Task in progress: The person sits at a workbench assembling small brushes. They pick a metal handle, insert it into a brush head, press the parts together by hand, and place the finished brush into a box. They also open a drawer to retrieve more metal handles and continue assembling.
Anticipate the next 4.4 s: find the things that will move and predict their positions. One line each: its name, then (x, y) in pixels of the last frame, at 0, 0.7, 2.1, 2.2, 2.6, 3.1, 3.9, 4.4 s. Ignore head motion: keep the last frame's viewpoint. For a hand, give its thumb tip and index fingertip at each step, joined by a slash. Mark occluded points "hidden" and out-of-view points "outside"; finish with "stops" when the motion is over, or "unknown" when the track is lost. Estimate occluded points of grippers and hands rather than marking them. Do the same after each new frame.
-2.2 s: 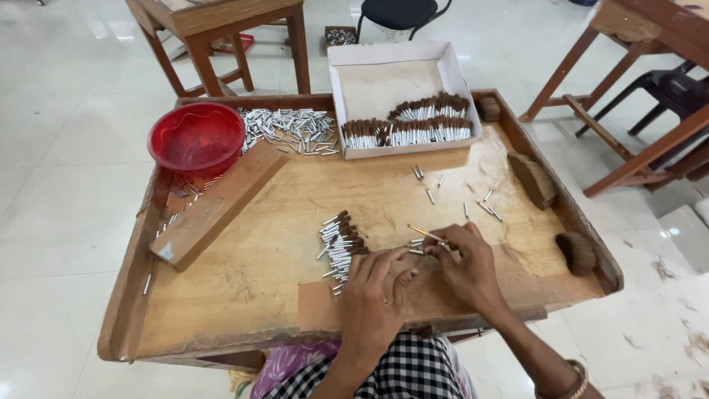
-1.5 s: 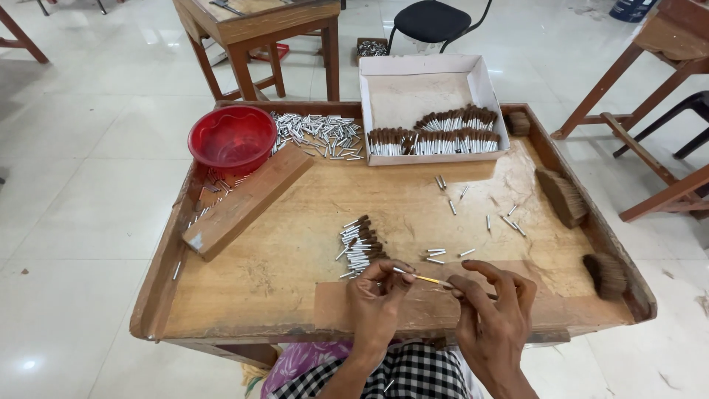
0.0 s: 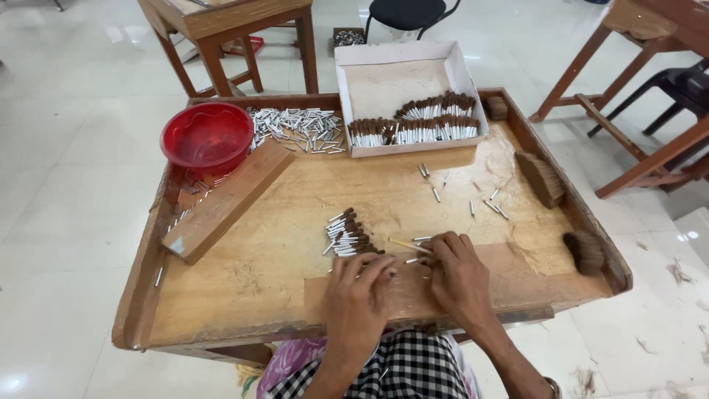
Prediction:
thin yellow-tipped stick: (412, 246) (420, 281) (414, 280) (425, 238) (406, 229) (427, 259) (459, 285) hidden
metal ferrule with bristles: (413, 260) (383, 271) (368, 269) hidden hidden hidden hidden hidden
metal ferrule with bristles: (421, 243) (421, 243) (421, 243) (421, 243) (409, 252) (394, 265) (411, 276) (407, 281)
left hand: (392, 273)/(392, 263) (398, 274)/(393, 271) (373, 277)/(375, 263) (358, 269)/(363, 255) (401, 265)/(402, 254) (408, 272)/(405, 265) (408, 287)/(411, 280) (411, 291)/(415, 287)
right hand: (436, 261)/(425, 251) (440, 286)/(431, 275) (424, 279)/(413, 279) (443, 253)/(432, 239) (434, 243)/(423, 226) (433, 277)/(430, 254) (433, 281)/(426, 267) (445, 284)/(429, 263)

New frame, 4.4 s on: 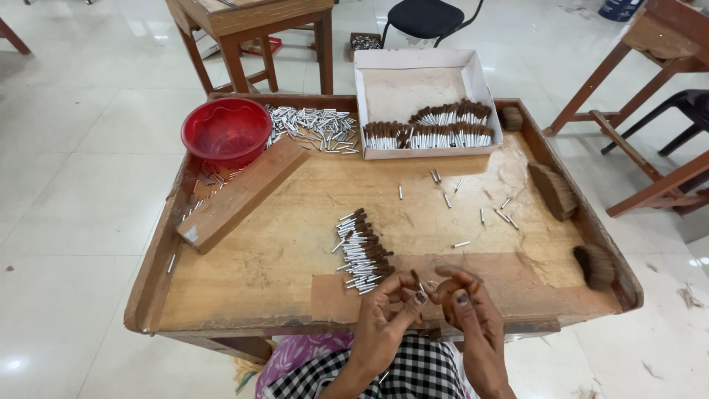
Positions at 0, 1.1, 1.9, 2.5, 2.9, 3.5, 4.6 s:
thin yellow-tipped stick: hidden (428, 273) (461, 289) (469, 312) (486, 303) (443, 317) (440, 245)
metal ferrule with bristles: (460, 244) (384, 261) (410, 284) (425, 301) (429, 302) (411, 287) hidden
left hand: (423, 294)/(428, 291) (402, 270)/(400, 263) (406, 292)/(409, 283) (421, 311)/(424, 303) (418, 314)/(431, 296) (419, 295)/(424, 302) (428, 275)/(418, 255)
right hand: (458, 290)/(443, 268) (449, 279)/(442, 270) (443, 287)/(439, 279) (439, 299)/(435, 288) (441, 291)/(437, 295) (434, 307)/(436, 316) (441, 259)/(437, 254)

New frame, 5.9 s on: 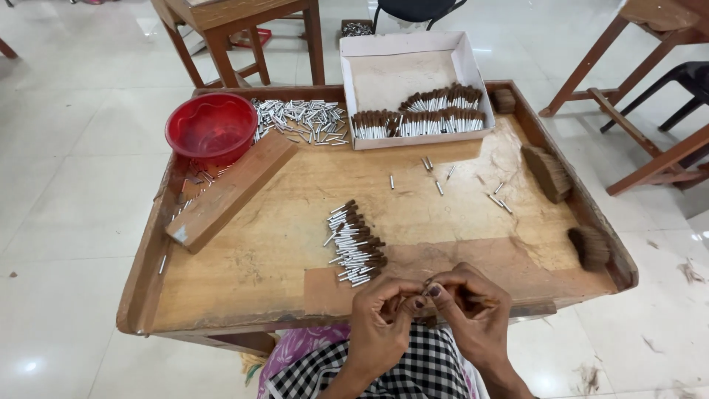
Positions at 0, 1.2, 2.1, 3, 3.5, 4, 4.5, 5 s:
thin yellow-tipped stick: (471, 298) (437, 275) (440, 272) (469, 293) (419, 235) (418, 235) (411, 269) (429, 280)
metal ferrule with bristles: (425, 292) (392, 264) hidden hidden hidden hidden hidden hidden
metal ferrule with bristles: (506, 207) (506, 207) (397, 262) (429, 280) (371, 241) hidden hidden hidden
metal ferrule with bristles: (495, 201) (495, 201) (495, 201) (495, 201) (495, 201) (402, 255) (376, 261) (417, 282)
left hand: (418, 300)/(425, 290) (389, 279)/(400, 263) (409, 266)/(407, 263) (423, 295)/(430, 282) (362, 254)/(366, 245) (389, 255)/(391, 250) (388, 263)/(386, 260) (414, 291)/(415, 285)
right hand: (433, 288)/(432, 283) (456, 269)/(449, 264) (456, 280)/(451, 270) (437, 280)/(433, 273) (428, 240)/(423, 238) (411, 256)/(408, 248) (434, 276)/(424, 264) (424, 281)/(421, 273)

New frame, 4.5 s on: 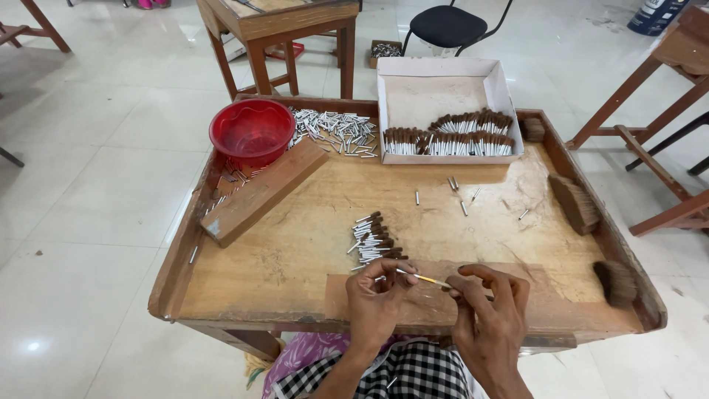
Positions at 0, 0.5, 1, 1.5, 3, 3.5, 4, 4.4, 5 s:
thin yellow-tipped stick: (439, 283) (455, 296) (470, 309) (513, 204) (491, 311) (464, 307) (444, 214) (447, 257) (440, 286)
metal ferrule with bristles: (403, 272) (443, 296) (438, 290) hidden hidden hidden hidden hidden hidden
metal ferrule with bristles: (524, 213) (524, 213) (524, 213) hidden (451, 295) (433, 285) hidden hidden hidden
metal ferrule with bristles: (463, 207) (463, 207) (463, 207) (463, 207) (463, 207) (463, 207) (436, 241) (415, 267) (411, 275)
left hand: (415, 275)/(414, 271) (439, 305)/(441, 300) (443, 299)/(450, 300) (386, 253)/(391, 238) (442, 304)/(447, 297) (437, 296)/(445, 299) (391, 259)/(395, 246) (422, 279)/(424, 270) (421, 278)/(421, 273)
right hand: (461, 293)/(453, 279) (450, 297)/(447, 289) (445, 303)/(449, 306) (519, 221)/(529, 216) (459, 294)/(457, 290) (439, 301)/(442, 302) (462, 230)/(458, 219) (456, 272)/(455, 256) (452, 293)/(447, 287)

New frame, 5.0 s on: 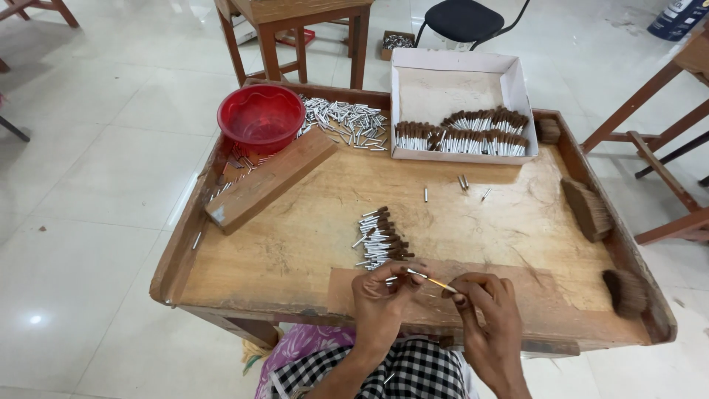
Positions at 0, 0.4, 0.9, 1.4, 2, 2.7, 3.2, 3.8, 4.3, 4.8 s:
thin yellow-tipped stick: (445, 286) (453, 296) (463, 308) (459, 189) (470, 274) (481, 288) (457, 289) (432, 290) (475, 305) (459, 307)
metal ferrule with bristles: (415, 273) (449, 301) (432, 285) hidden hidden hidden hidden hidden hidden hidden
metal ferrule with bristles: (465, 182) (465, 182) (465, 182) hidden hidden (425, 272) (437, 281) hidden hidden hidden
metal ferrule with bristles: (461, 183) (461, 183) (461, 183) (461, 183) (461, 183) (461, 183) (461, 183) (461, 183) (445, 307) (414, 290)
left hand: (426, 277)/(427, 272) (444, 307)/(451, 302) (442, 297)/(444, 297) (379, 255)/(383, 245) (439, 275)/(444, 271) (430, 278)/(438, 275) (444, 298)/(451, 293) (391, 271)/(395, 254) (440, 303)/(441, 303) (430, 295)/(428, 292)
right hand: (457, 294)/(452, 287) (459, 300)/(456, 292) (437, 300)/(443, 302) (469, 201)/(471, 196) (466, 287)/(466, 265) (477, 296)/(474, 285) (467, 293)/(457, 280) (440, 309)/(445, 295) (454, 308)/(455, 298) (482, 317)/(474, 306)

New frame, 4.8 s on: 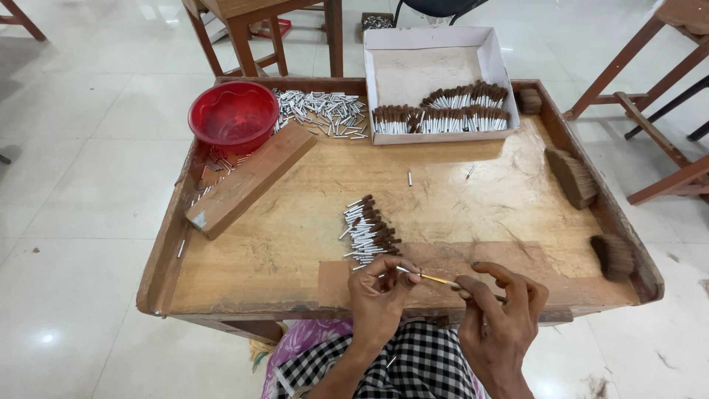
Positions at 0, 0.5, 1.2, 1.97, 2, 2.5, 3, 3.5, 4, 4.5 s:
thin yellow-tipped stick: (445, 283) (443, 287) (448, 292) (454, 297) (455, 298) (422, 173) (415, 243) (431, 262) (442, 269) (451, 276)
metal ferrule with bristles: (410, 177) (410, 177) (410, 177) (410, 177) (410, 177) (405, 203) (400, 229) (395, 254) (431, 271) (421, 263)
metal ferrule with bristles: (404, 270) (406, 273) (427, 282) (421, 278) (420, 279) hidden hidden hidden hidden hidden
left hand: (416, 274)/(415, 271) (420, 276)/(418, 272) (419, 289)/(423, 279) (430, 291)/(433, 290) (430, 291)/(433, 291) (371, 241)/(373, 221) (413, 254)/(416, 243) (409, 257)/(407, 253) (424, 280)/(431, 270) (422, 272)/(425, 265)
right hand: (469, 289)/(460, 280) (467, 294)/(456, 284) (450, 280)/(445, 271) (428, 292)/(432, 291) (425, 292)/(431, 293) (419, 180)/(426, 171) (426, 244)/(419, 223) (458, 269)/(449, 259) (439, 272)/(434, 263) (424, 275)/(427, 278)

